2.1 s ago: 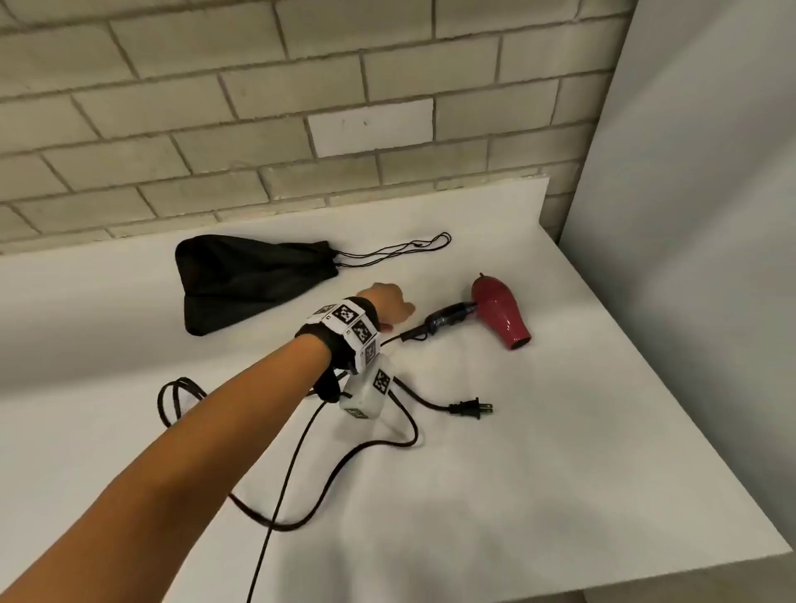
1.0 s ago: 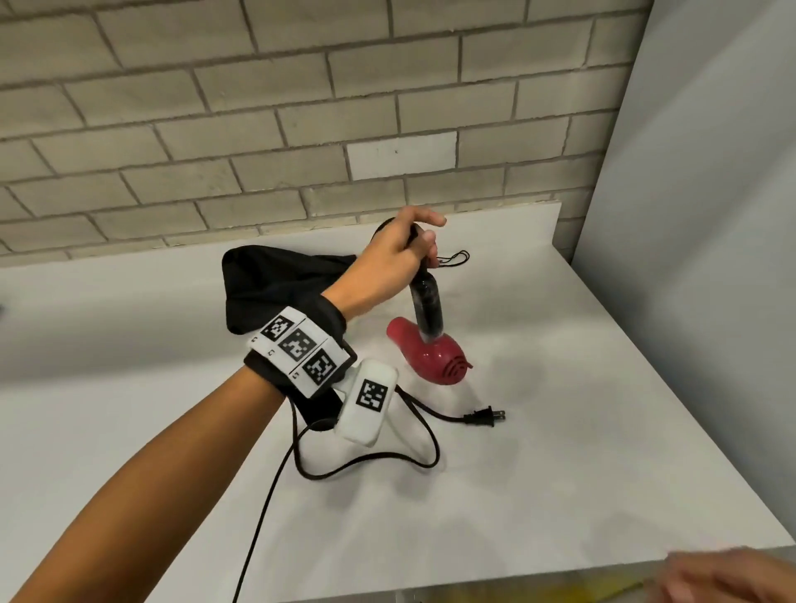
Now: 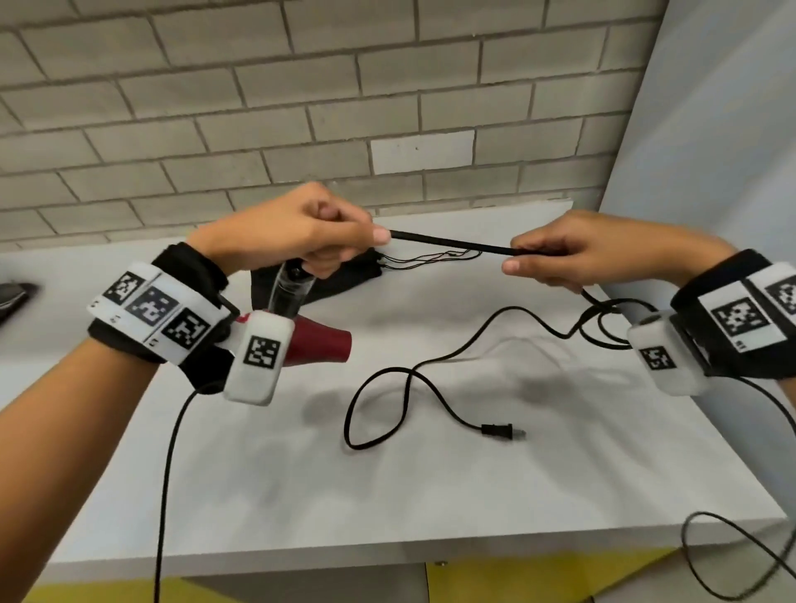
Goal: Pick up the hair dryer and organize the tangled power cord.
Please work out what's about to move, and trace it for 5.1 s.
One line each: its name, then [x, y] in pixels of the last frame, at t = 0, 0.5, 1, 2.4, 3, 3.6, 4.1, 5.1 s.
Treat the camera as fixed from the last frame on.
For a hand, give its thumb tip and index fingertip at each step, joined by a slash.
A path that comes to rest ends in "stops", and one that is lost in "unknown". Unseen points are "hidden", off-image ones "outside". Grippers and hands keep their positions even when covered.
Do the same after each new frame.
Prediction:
red hair dryer with black cord: [302, 336] [226, 334] [256, 338] [417, 419] [438, 430] [409, 454] [385, 461] [415, 453]
left hand: [389, 240]/[334, 257] [228, 168]/[207, 205] [228, 206]/[217, 216] [432, 272]/[433, 297] [451, 289]/[449, 330] [433, 320]/[420, 344] [390, 300]/[382, 328] [401, 297]/[404, 316]
right hand: [505, 266]/[549, 275] [658, 283]/[662, 305] [757, 327]/[709, 329] [450, 386]/[433, 367] [480, 282]/[472, 278] [578, 305]/[629, 319] [681, 379]/[703, 376] [491, 415]/[478, 402]

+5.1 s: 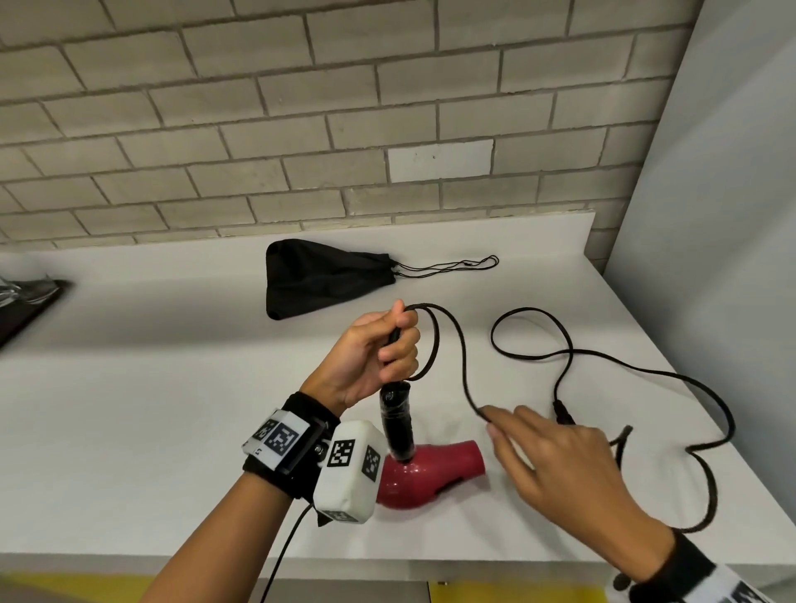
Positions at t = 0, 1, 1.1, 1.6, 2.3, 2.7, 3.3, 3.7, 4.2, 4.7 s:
red hair dryer with black cord: [415, 469] [427, 489] [425, 486] [429, 493] [384, 474] [319, 448] [375, 466] [372, 452] [414, 471] [425, 487]
left hand: [408, 307]/[409, 328] [463, 325]/[460, 380] [450, 320]/[437, 358] [442, 319]/[439, 341] [415, 318]/[405, 347] [345, 288]/[332, 315] [389, 303]/[376, 330] [366, 285]/[358, 313] [420, 305]/[419, 332] [451, 335]/[446, 366]
right hand: [496, 434]/[484, 418] [470, 299]/[486, 313] [475, 338]/[460, 350] [470, 347]/[443, 325] [525, 339]/[577, 343] [713, 209]/[725, 226] [545, 439]/[513, 344] [528, 440]/[504, 435] [448, 442]/[424, 437] [464, 318]/[448, 315]

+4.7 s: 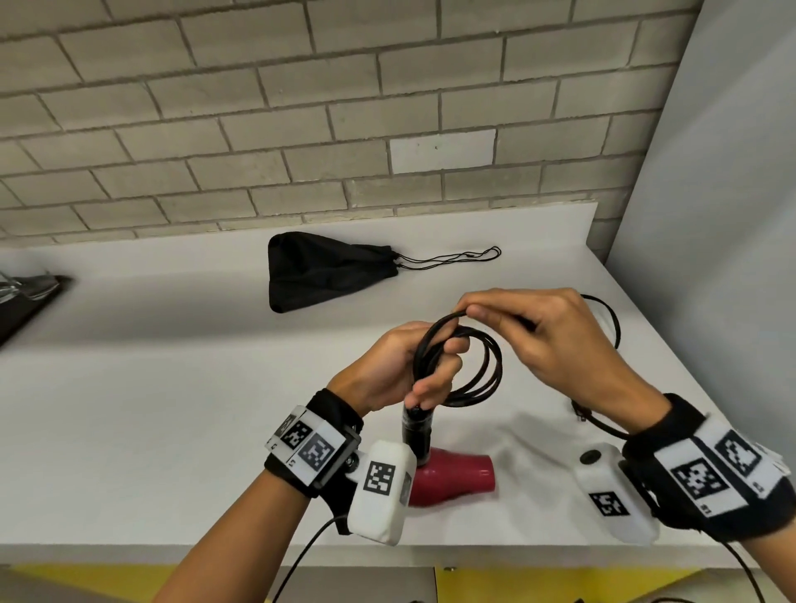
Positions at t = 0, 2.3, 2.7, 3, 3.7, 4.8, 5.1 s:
red hair dryer with black cord: [437, 474] [368, 439] [374, 444] [384, 440] [427, 464] [463, 485] [457, 471]
left hand: [460, 324]/[455, 355] [350, 277]/[344, 297] [358, 283]/[353, 303] [359, 274]/[356, 293] [445, 300]/[448, 324] [454, 277]/[458, 335] [470, 291]/[453, 338]
right hand: [473, 306]/[456, 304] [700, 356]/[728, 314] [560, 389]/[549, 297] [520, 367]/[505, 342] [459, 436]/[453, 439] [474, 304]/[485, 320] [475, 312]/[478, 322]

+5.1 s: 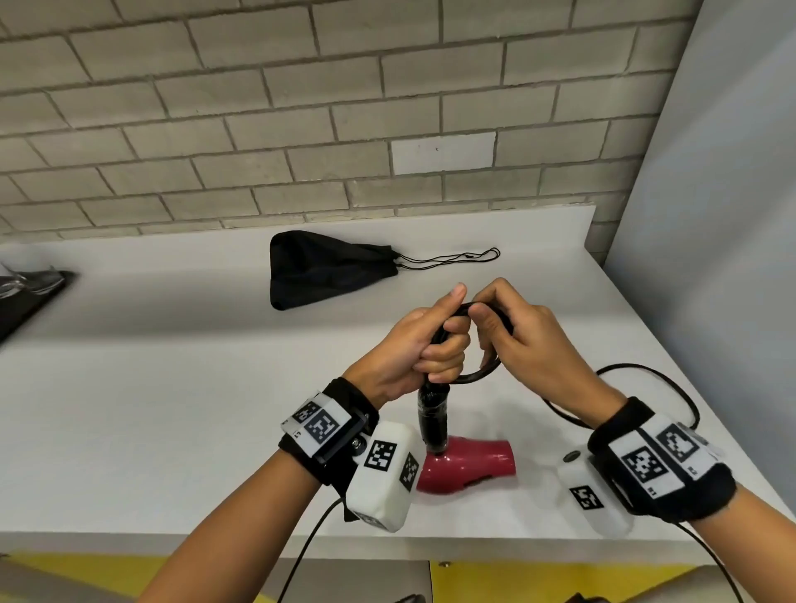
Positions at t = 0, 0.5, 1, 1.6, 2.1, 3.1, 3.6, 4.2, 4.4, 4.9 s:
red hair dryer with black cord: [450, 461] [391, 430] [421, 460] [444, 470] [437, 451] [348, 386] [419, 418] [418, 416] [432, 420] [449, 427]
left hand: [465, 287]/[448, 332] [391, 283]/[387, 302] [420, 300]/[426, 321] [471, 320]/[471, 361] [452, 293]/[442, 341] [328, 220]/[331, 254] [406, 246]/[406, 278] [403, 260]/[416, 281] [418, 259]/[433, 284] [475, 304]/[479, 331]
right hand: [469, 308]/[473, 317] [636, 328]/[606, 322] [522, 442]/[482, 428] [447, 342]/[475, 299] [474, 364]/[469, 346] [648, 368]/[661, 343] [514, 296]/[534, 267] [511, 364]/[504, 344] [492, 414]/[461, 366] [446, 356]/[450, 311]

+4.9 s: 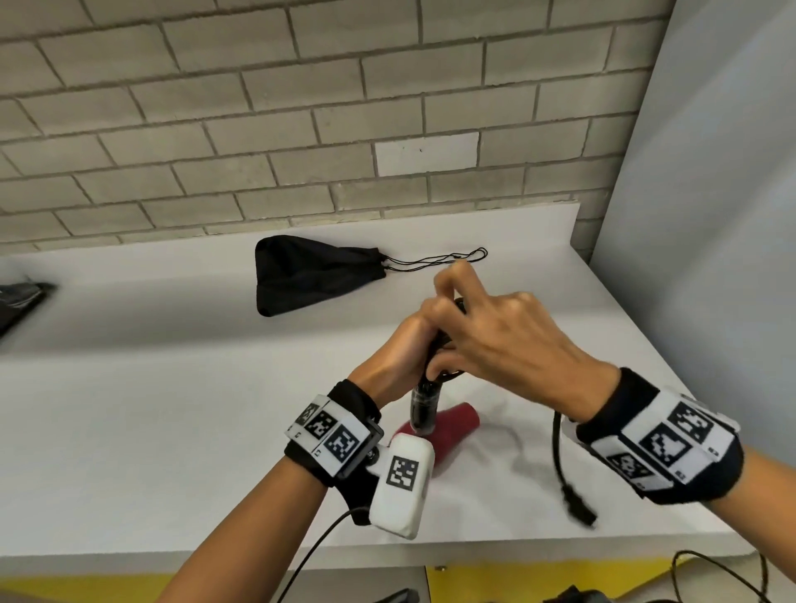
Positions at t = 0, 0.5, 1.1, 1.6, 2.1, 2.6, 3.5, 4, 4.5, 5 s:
red hair dryer with black cord: [438, 430] [420, 468] [393, 451] [420, 458] [440, 459] [437, 459] [429, 438] [448, 457] [448, 477] [452, 485]
left hand: [461, 305]/[465, 332] [451, 306]/[445, 360] [386, 307]/[385, 338] [421, 310]/[414, 345] [438, 310]/[445, 341] [427, 307]/[425, 338] [429, 296]/[448, 316] [482, 329]/[495, 361] [508, 343]/[502, 387] [502, 363]/[479, 390]
right hand: [433, 358]/[435, 313] [479, 321]/[490, 276] [581, 350]/[604, 348] [451, 339]/[431, 306] [446, 306]/[461, 334] [465, 328]/[455, 326] [525, 502]/[499, 454] [470, 410]/[448, 416] [493, 336]/[498, 335] [498, 329]/[489, 334]

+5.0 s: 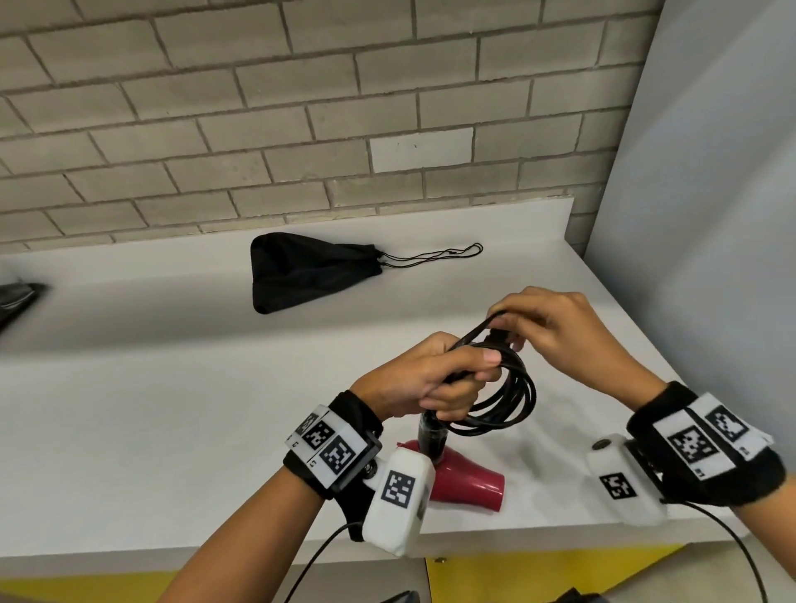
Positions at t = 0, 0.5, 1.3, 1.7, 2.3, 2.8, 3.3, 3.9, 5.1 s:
red hair dryer with black cord: [451, 474] [445, 473] [449, 466] [448, 464] [449, 461] [446, 459] [446, 455] [438, 451] [466, 399]
left hand: [499, 353]/[477, 380] [475, 344]/[455, 371] [504, 347]/[464, 371] [490, 337]/[462, 362] [489, 337]/[471, 357] [478, 323]/[465, 341] [476, 319]/[467, 334] [460, 319]/[453, 325] [458, 341]/[445, 341]
right hand: [495, 321]/[486, 326] [469, 343]/[448, 361] [485, 337]/[482, 364] [501, 310]/[466, 323] [497, 387]/[476, 354] [490, 376]/[461, 343] [470, 396]/[462, 331] [523, 407]/[504, 402] [475, 351]/[468, 321]

